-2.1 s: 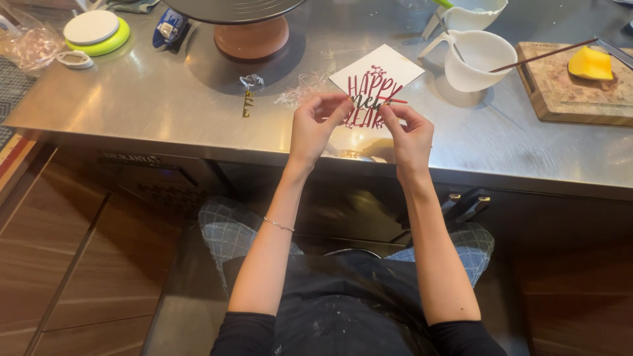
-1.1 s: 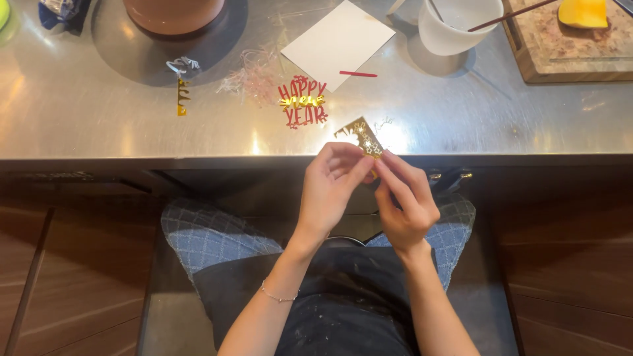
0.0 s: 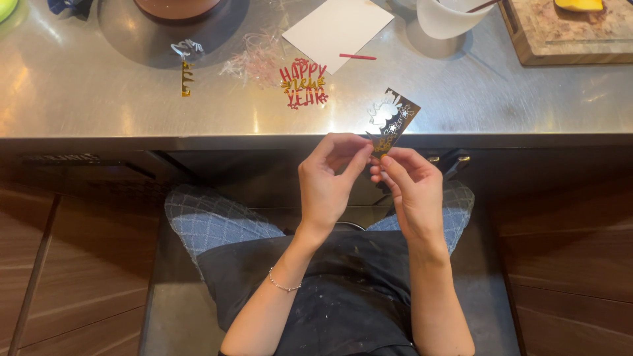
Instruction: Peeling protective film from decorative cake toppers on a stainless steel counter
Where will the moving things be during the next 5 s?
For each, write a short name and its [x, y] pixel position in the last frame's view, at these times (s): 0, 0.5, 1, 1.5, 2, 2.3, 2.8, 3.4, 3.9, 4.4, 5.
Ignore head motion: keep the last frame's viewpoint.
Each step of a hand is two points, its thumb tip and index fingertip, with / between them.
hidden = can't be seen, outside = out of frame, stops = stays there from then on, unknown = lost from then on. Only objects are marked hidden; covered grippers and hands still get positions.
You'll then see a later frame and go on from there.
gold floral corner-shaped cake topper: [394, 121] [390, 123] [387, 132] [367, 162] [376, 174] [374, 174] [371, 173] [372, 174] [372, 174] [373, 165] [376, 159]
left hand: [373, 150]/[367, 141] [372, 157]/[364, 143] [383, 167]/[379, 156] [373, 162]/[367, 152] [376, 163]/[377, 159] [373, 163]/[377, 159] [370, 160]/[377, 160] [372, 163]/[379, 161] [373, 164]/[382, 164] [378, 165]/[368, 156] [368, 162]/[368, 157]
right hand: [383, 158]/[384, 156] [390, 156]/[385, 157] [381, 164]/[380, 163] [381, 168]/[377, 164] [391, 159]/[381, 162] [389, 160]/[382, 162] [381, 162]/[377, 163] [385, 165]/[382, 170] [385, 166]/[383, 170] [380, 164]/[379, 162] [379, 164]/[376, 163]

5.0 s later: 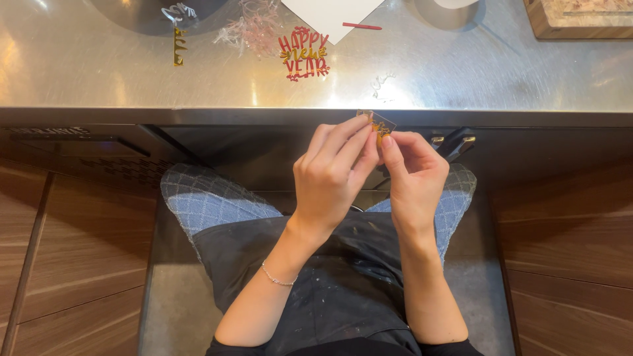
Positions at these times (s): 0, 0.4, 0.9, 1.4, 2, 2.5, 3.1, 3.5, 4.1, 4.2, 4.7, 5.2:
gold floral corner-shaped cake topper: [380, 133] [386, 129] [391, 124] [365, 135] [366, 135] [373, 143] [373, 144] [371, 144] [369, 144] [370, 144] [359, 129] [360, 123]
left hand: [371, 134]/[372, 128] [362, 127]/[363, 121] [375, 130]/[370, 124] [362, 129]/[359, 126] [368, 138]/[368, 139] [369, 151]/[376, 138] [367, 151]/[373, 140] [367, 158]/[375, 147] [368, 159]/[374, 158] [366, 159]/[373, 160] [355, 130]/[351, 117] [350, 128]/[335, 122]
right hand: [383, 137]/[380, 137] [385, 139]/[383, 137] [386, 137]/[390, 130] [374, 136]/[366, 141] [373, 137]/[365, 144] [381, 141]/[381, 142] [379, 138]/[380, 143] [376, 140]/[377, 144] [374, 142]/[375, 146] [376, 141]/[377, 147] [369, 141]/[370, 134] [377, 136]/[375, 125]

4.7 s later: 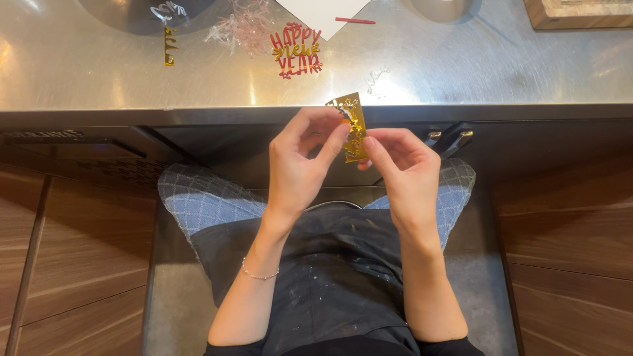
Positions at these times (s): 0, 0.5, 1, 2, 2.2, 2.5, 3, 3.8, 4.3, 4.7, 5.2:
gold floral corner-shaped cake topper: [352, 127] [354, 120] [342, 119] [334, 122] [362, 127] [369, 126] [367, 129] [390, 135] [389, 135] [380, 143] [376, 156]
left hand: [349, 128]/[343, 114] [343, 126]/[328, 120] [337, 120]/[336, 110] [320, 121]/[323, 118] [349, 137]/[352, 128] [350, 129]/[353, 125] [349, 131]/[350, 131] [364, 140]/[369, 136] [381, 143]/[382, 120] [357, 131]/[370, 129] [361, 141]/[373, 141]
right hand: [363, 139]/[365, 131] [372, 134]/[369, 122] [359, 142]/[356, 129] [370, 134]/[365, 107] [364, 137]/[372, 126] [371, 132]/[372, 134] [375, 132]/[375, 141] [379, 135]/[380, 138] [378, 134]/[379, 132] [368, 143]/[368, 141] [377, 138]/[365, 141]

